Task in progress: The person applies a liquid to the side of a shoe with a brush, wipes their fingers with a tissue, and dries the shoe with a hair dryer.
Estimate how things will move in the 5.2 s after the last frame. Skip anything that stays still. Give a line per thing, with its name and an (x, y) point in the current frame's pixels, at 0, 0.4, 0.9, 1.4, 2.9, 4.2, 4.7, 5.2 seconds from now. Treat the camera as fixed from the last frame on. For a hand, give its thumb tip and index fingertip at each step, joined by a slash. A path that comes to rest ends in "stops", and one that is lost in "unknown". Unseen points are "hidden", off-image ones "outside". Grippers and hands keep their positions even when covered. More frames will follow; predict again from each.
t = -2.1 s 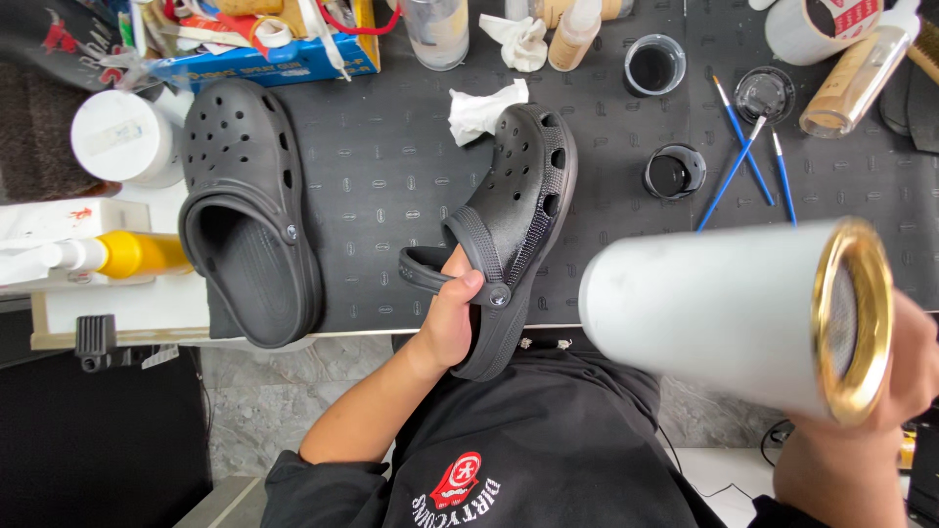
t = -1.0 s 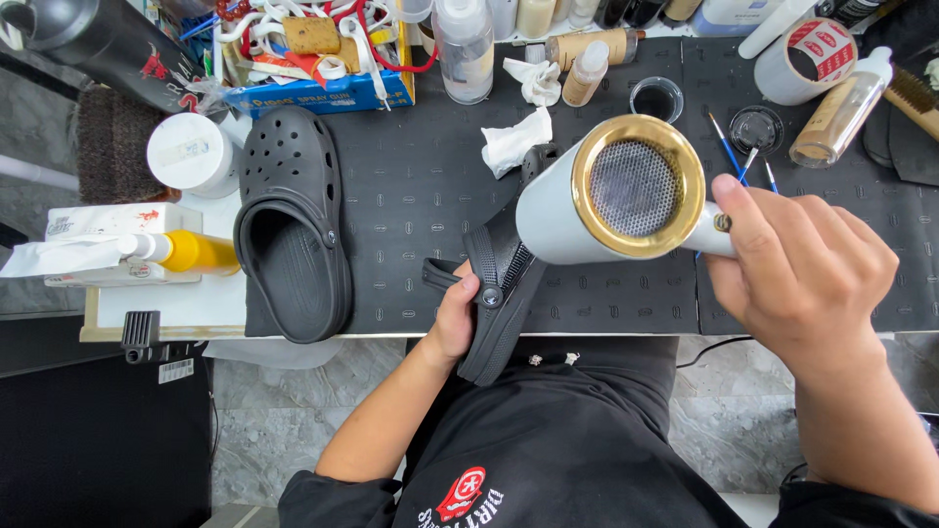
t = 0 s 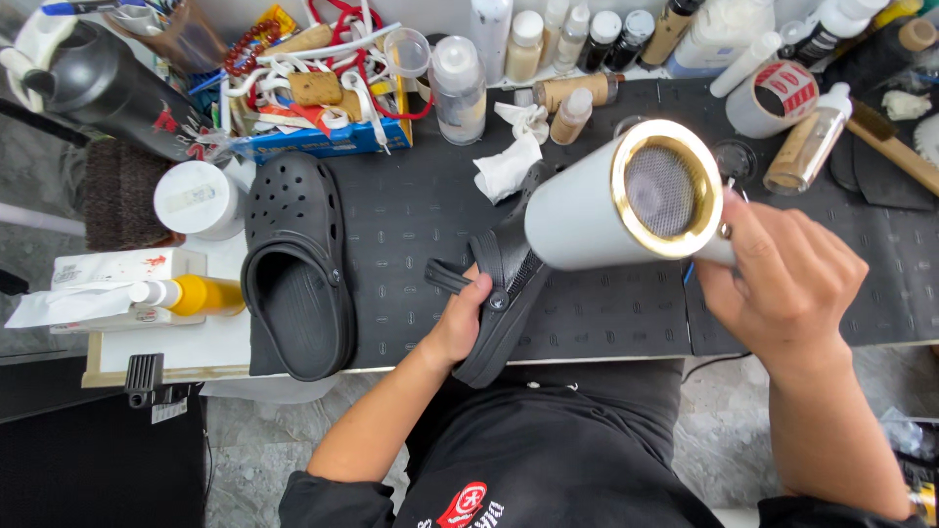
white and gold hair dryer: (628, 201) (614, 204) (607, 200) (629, 187) (634, 202) (605, 230) (581, 197) (547, 216)
black clog shoe: (502, 282) (504, 276) (496, 270) (507, 265) (495, 233) (493, 252) (490, 274) (490, 300)
left hand: (485, 275)/(519, 256) (486, 270)/(524, 257) (473, 266)/(513, 251) (474, 261)/(522, 242) (473, 251)/(513, 248) (477, 258)/(509, 243) (485, 267)/(510, 253) (493, 273)/(515, 239)
right hand: (716, 240)/(714, 197) (702, 227)/(706, 188) (694, 222)/(693, 185) (730, 212)/(716, 165) (679, 176)/(701, 144) (650, 200)/(680, 168) (679, 171)/(665, 128) (660, 193)/(641, 157)

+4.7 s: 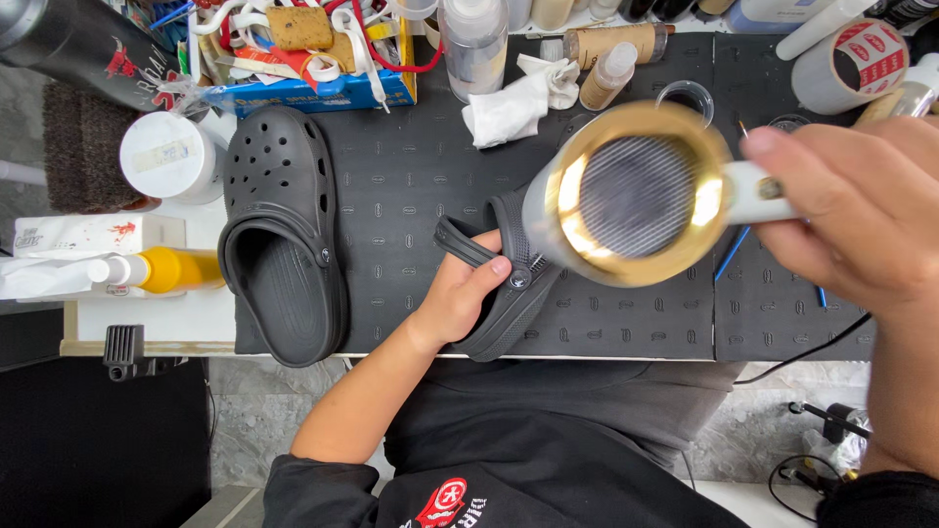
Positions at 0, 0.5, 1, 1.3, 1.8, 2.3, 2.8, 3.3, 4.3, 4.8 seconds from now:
white and gold hair dryer: (634, 197) (592, 221) (641, 257) (662, 233) (645, 247) (633, 267) (640, 276) (721, 276) (707, 375) (724, 381)
black clog shoe: (511, 267) (508, 298) (535, 243) (532, 248) (526, 249) (526, 244) (530, 242) (539, 254) (546, 251) (543, 248)
left hand: (506, 261)/(535, 243) (516, 270)/(542, 229) (510, 269)/(547, 245) (507, 273)/(544, 254) (502, 277)/(538, 230) (503, 268)/(538, 221) (501, 271)/(538, 229) (528, 329)/(547, 309) (552, 360)/(555, 320) (545, 376)/(549, 332)
right hand: (763, 177)/(766, 126) (740, 207)/(729, 164) (745, 223)/(783, 217) (732, 227)/(776, 228) (735, 223)/(769, 225) (726, 214)/(764, 228) (726, 221)/(765, 234) (770, 265)/(811, 220) (773, 289)/(809, 308) (771, 294)/(802, 319)

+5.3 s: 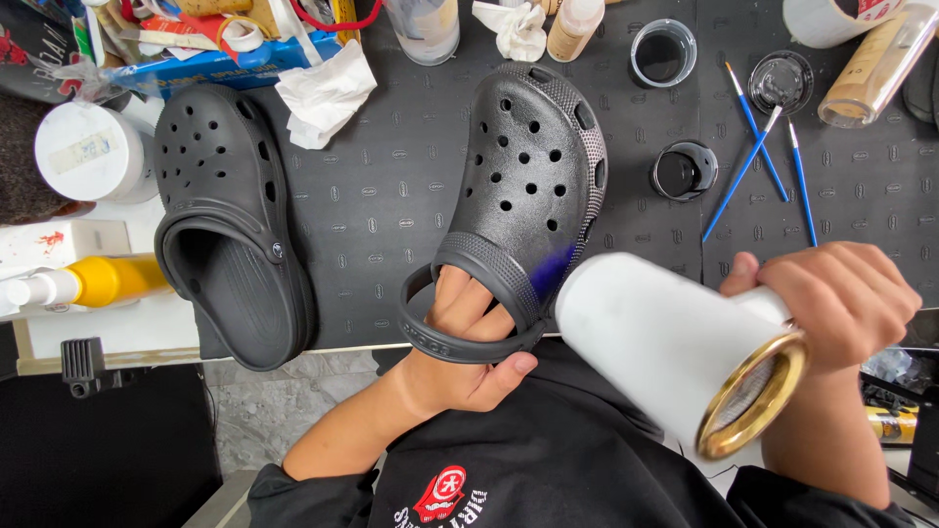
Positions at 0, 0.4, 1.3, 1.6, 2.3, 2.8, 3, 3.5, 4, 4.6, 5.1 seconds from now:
white and gold hair dryer: (682, 349) (671, 340) (710, 319) (657, 337) (724, 290) (670, 347) (697, 316) (640, 298) (672, 231) (669, 208) (708, 221)
black clog shoe: (516, 217) (506, 224) (508, 264) (508, 264) (513, 261) (510, 254) (504, 243) (490, 244) (503, 243) (508, 236) (519, 210)
left hand: (535, 360)/(533, 308) (507, 340)/(515, 301) (445, 290)/(506, 246) (447, 281)/(507, 239) (442, 275)/(507, 243) (450, 295)/(511, 278) (469, 325)/(514, 301) (484, 339)/(526, 302) (477, 339)/(514, 311) (498, 341)/(525, 306) (479, 272)/(528, 241)
right hand: (748, 251)/(780, 272) (726, 261)/(751, 288) (722, 267)/(751, 281) (713, 251)/(748, 273) (756, 248)/(793, 268) (748, 244)/(776, 269) (764, 230)/(791, 254) (742, 202)/(776, 216) (767, 185)/(807, 154) (751, 176)/(801, 158) (769, 168)/(812, 183)

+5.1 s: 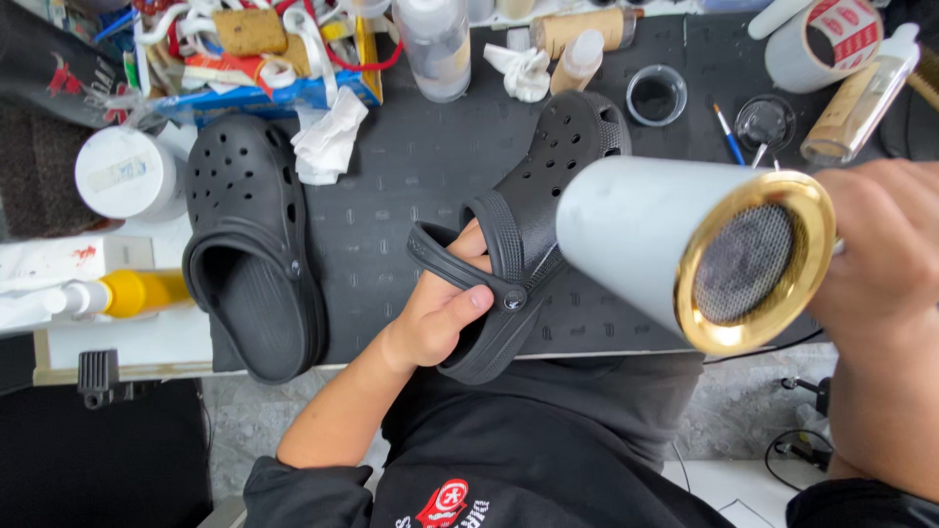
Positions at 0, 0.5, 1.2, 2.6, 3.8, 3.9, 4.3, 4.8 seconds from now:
white and gold hair dryer: (697, 252) (731, 231) (699, 271) (679, 211) (676, 182) (663, 222) (684, 218) (720, 257)
black clog shoe: (521, 238) (512, 223) (525, 219) (514, 229) (517, 242) (510, 235) (518, 235) (523, 223)
left hand: (483, 293)/(529, 266) (463, 265)/(512, 204) (483, 240)/(526, 194) (412, 241)/(440, 255) (404, 237)/(420, 245) (422, 245)/(439, 253) (476, 234)/(514, 226) (489, 263)/(532, 236)
right hand: (751, 206)/(790, 220) (766, 170)/(786, 170) (764, 186)/(788, 190) (764, 171)/(782, 179) (749, 172)/(787, 192) (747, 175)/(790, 194) (727, 197)/(776, 204) (755, 225)/(789, 237)

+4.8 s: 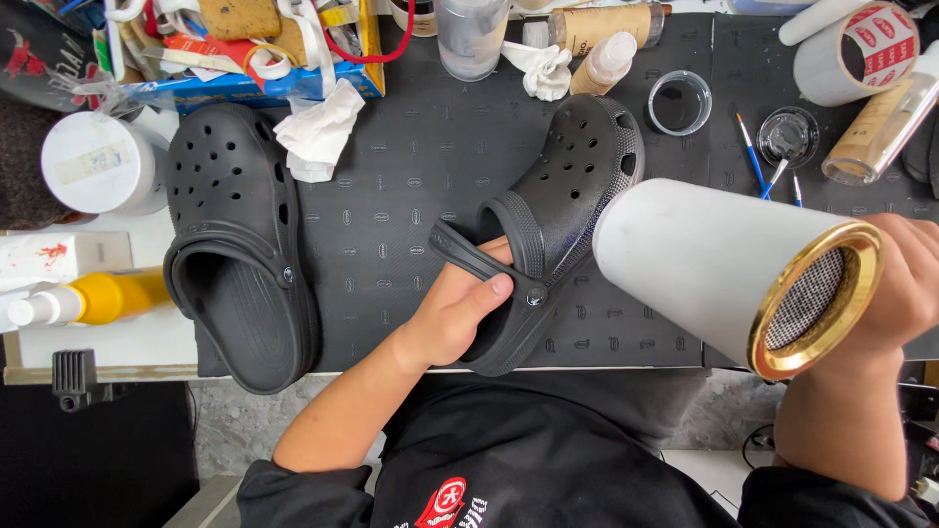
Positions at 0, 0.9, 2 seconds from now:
white and gold hair dryer: (738, 274) (681, 343) (669, 327)
right hand: (777, 244)/(812, 258) (764, 259)/(796, 283) (754, 246)/(797, 267)

